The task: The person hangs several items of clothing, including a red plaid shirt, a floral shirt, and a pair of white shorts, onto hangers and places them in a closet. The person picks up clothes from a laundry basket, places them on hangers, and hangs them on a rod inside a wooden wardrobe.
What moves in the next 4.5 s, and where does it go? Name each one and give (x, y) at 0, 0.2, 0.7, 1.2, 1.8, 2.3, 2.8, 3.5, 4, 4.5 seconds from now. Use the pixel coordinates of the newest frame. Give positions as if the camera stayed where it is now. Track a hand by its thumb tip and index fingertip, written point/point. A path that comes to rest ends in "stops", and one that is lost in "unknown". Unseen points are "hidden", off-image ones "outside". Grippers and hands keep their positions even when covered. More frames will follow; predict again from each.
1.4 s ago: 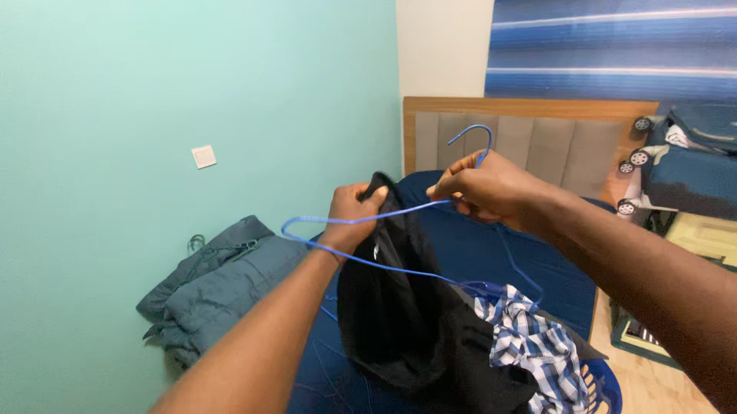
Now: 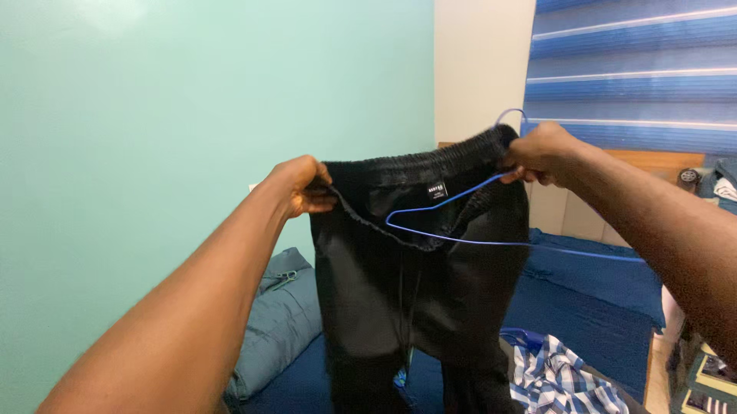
black trousers: (415, 282) (404, 279) (371, 309) (377, 314) (366, 307) (358, 310) (353, 314) (350, 342) (392, 345) (400, 295)
blue wire hanger: (497, 179) (513, 184) (483, 204) (423, 258) (432, 236) (419, 200) (419, 198) (374, 205) (389, 228) (394, 173)
left hand: (325, 173)/(326, 177) (322, 146)/(312, 157) (337, 163)/(326, 162) (369, 167)/(353, 165) (395, 212)/(394, 195) (386, 197)/(399, 180) (383, 198)/(393, 182) (344, 211)/(350, 193) (354, 227)/(366, 215) (372, 184)/(375, 169)
right hand: (504, 163)/(510, 171) (514, 172)/(513, 180) (467, 202)/(472, 205) (398, 222)/(404, 229) (412, 192)/(412, 195) (453, 192)/(442, 208) (453, 288)/(462, 287) (465, 267)/(458, 278) (479, 214)/(479, 209) (459, 200)/(468, 175)

